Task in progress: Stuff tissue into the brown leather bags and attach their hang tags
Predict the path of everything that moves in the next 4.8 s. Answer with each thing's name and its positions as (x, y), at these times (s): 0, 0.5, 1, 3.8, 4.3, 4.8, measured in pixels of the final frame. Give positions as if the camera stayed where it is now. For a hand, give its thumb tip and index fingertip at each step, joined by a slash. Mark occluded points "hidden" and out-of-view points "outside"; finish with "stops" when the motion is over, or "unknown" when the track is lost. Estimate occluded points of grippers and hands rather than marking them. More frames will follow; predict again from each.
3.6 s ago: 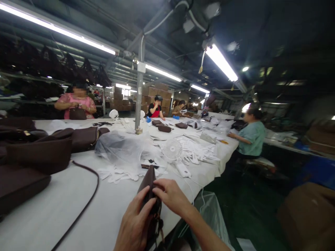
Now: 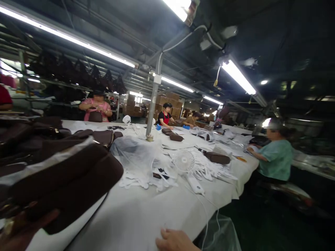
brown leather bag: hidden (150, 234) (149, 225) (126, 229) stops
right hand: outside/(159, 249) outside/(161, 220) (167, 228)/(164, 214) unknown

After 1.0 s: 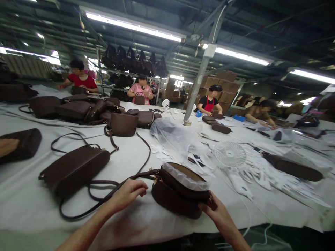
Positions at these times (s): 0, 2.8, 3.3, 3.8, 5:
brown leather bag: (181, 192) (162, 185) (162, 185) (162, 185) (160, 191)

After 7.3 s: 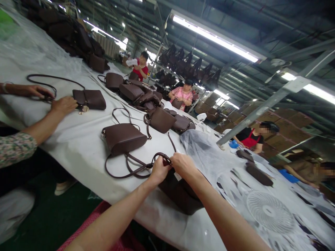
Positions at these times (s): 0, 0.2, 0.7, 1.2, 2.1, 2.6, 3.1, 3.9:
black hang tag: (177, 178) (171, 177) (169, 177) (170, 177) (172, 179) (171, 180) (170, 163) (163, 157)
left hand: (170, 168)/(168, 163) (164, 170)/(165, 167) (168, 161)/(168, 159) (169, 167)/(168, 160) (171, 161)/(170, 162) (168, 161)/(168, 160) (161, 156)/(161, 158) (154, 156)/(156, 154)

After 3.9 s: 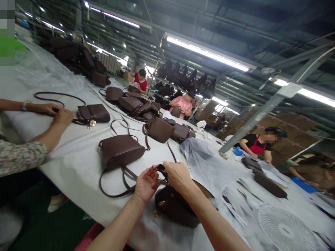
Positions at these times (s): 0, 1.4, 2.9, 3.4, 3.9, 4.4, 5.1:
brown leather bag: (181, 204) (188, 211) (209, 224) (192, 202) (186, 207) (192, 202) (181, 199)
black hang tag: (161, 169) (153, 174) hidden hidden (146, 203) (153, 196) (145, 192)
left hand: (152, 169)/(154, 166) (144, 173)/(145, 166) (230, 186)/(239, 191) (176, 132)/(186, 129) (187, 133)/(191, 138) (195, 144)/(196, 137) (172, 125)/(169, 129)
right hand: (167, 169)/(165, 170) (179, 201)/(176, 183) (195, 161)/(194, 146) (329, 136)/(315, 137) unknown

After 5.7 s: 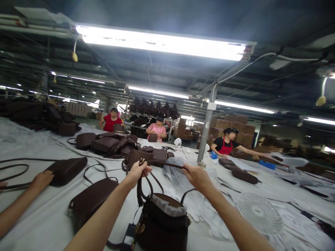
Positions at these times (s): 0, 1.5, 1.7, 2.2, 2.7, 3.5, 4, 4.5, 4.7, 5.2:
brown leather bag: (163, 224) (159, 225) (160, 222) (163, 222) (167, 219) (170, 220) stops
black hang tag: (129, 237) (128, 236) (131, 234) (135, 232) (141, 225) (150, 222) (150, 229) (151, 234) stops
white tissue strip: hidden hidden hidden hidden hidden hidden (213, 234) (200, 238) (198, 233) (198, 236)
right hand: (182, 171)/(180, 172) (168, 182)/(157, 173) (167, 181)/(162, 176) (179, 184)/(177, 178) (198, 219)/(194, 207) (203, 218)/(200, 220) (220, 245)/(218, 250) outside outside outside

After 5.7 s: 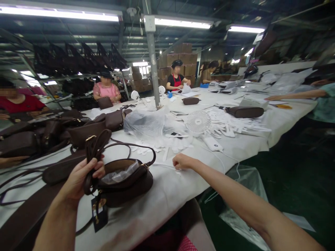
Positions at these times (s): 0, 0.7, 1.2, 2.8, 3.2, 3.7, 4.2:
brown leather bag: (124, 183) (119, 188) (108, 204) (108, 206) (108, 206) (106, 206) (108, 202)
black hang tag: (99, 213) (87, 223) (67, 246) (71, 250) (72, 250) outside hidden
white tissue strip: (164, 166) (170, 152) (124, 180) (110, 179) (111, 176) (103, 170) (104, 161)
left hand: (101, 161)/(103, 158) (98, 162)/(102, 161) (97, 165)/(100, 164) (108, 169)/(108, 148) (100, 161)/(108, 153) (101, 158)/(107, 163) (103, 161)/(106, 154)
right hand: (178, 168)/(175, 168) (173, 148)/(176, 150) (110, 180)/(115, 173) (94, 168)/(97, 164) (90, 158)/(100, 156) (88, 183)/(91, 171) (94, 163)/(108, 166)

